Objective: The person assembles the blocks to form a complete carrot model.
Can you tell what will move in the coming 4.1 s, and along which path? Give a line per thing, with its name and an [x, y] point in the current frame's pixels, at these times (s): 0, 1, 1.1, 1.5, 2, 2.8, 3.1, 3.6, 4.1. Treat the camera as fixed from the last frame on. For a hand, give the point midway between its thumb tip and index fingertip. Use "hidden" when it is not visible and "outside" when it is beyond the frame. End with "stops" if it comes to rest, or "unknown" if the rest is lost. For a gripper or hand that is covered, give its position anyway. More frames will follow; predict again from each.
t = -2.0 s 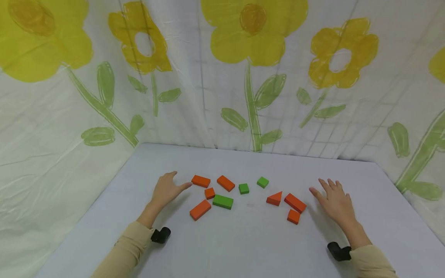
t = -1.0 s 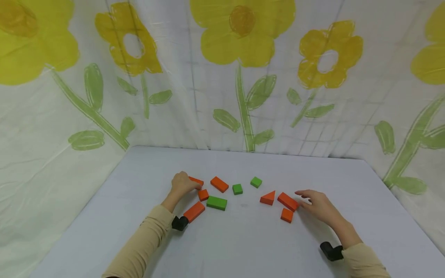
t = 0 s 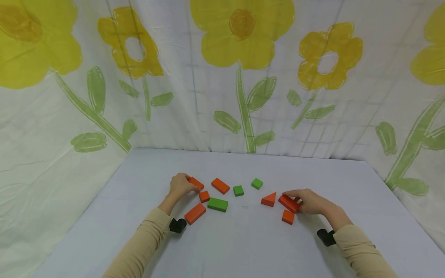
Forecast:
orange rectangular block: [196, 184] [203, 185] [206, 189] [221, 201] [236, 220] stops
orange rectangular block: [289, 203] [290, 203] [290, 203] [290, 202] [290, 203] [294, 194] [275, 204] [252, 222] [248, 222]
left hand: [191, 185] [199, 186] [202, 188] [218, 202] [233, 220] [233, 223] [232, 222] [231, 224] [231, 226]
right hand: [289, 203] [289, 204] [290, 203] [290, 203] [288, 204] [291, 197] [274, 206] [251, 224] [245, 224]

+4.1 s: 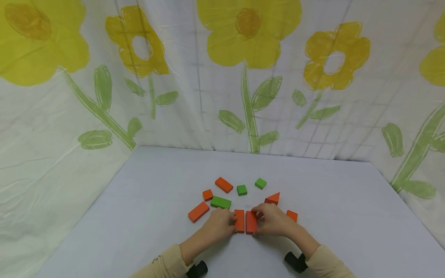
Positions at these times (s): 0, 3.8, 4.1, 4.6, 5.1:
orange rectangular block: [199, 212] [211, 185] [233, 182] [253, 201] [261, 220]
right hand: [249, 224] [212, 187] [232, 189] [251, 204] [259, 222]

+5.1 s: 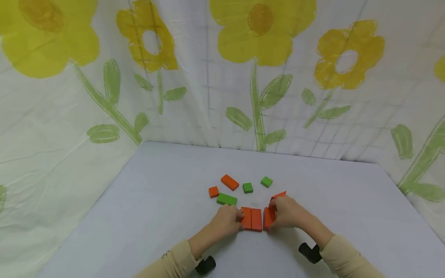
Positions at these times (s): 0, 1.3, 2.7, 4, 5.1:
small orange square block: hidden hidden [295, 214] [254, 237] [252, 236]
right hand: [266, 221] [263, 223] [292, 216] [252, 240] [246, 222]

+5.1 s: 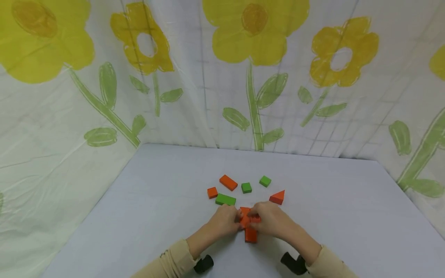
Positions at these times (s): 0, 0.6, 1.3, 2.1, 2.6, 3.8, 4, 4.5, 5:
small orange square block: [212, 192] [212, 192] [212, 190] [242, 191] [260, 202] [264, 241] [263, 240] stops
right hand: [245, 222] [215, 189] [211, 191] [239, 192] [257, 204] [261, 243] stops

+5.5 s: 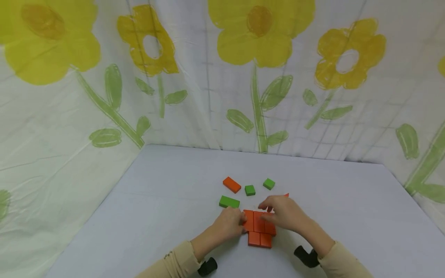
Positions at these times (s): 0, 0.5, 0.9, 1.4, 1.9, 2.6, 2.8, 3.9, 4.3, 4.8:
orange rectangular block: [232, 185] [232, 185] [231, 185] [232, 183] [245, 182] [259, 205] [260, 217] [263, 255] [261, 254] [260, 252]
right hand: [256, 214] [236, 184] [234, 186] [236, 186] [247, 186] [262, 210] [264, 221] [264, 258] [262, 258] [263, 248]

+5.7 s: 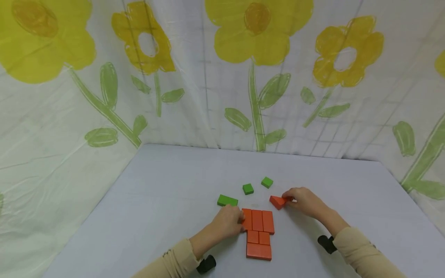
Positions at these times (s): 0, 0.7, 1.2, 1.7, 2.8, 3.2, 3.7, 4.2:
orange triangular block: [278, 202] [276, 215] [265, 248] [261, 262] stops
right hand: [282, 203] [280, 218] [268, 248] [263, 262] [262, 261] [266, 257] [251, 207] [231, 202]

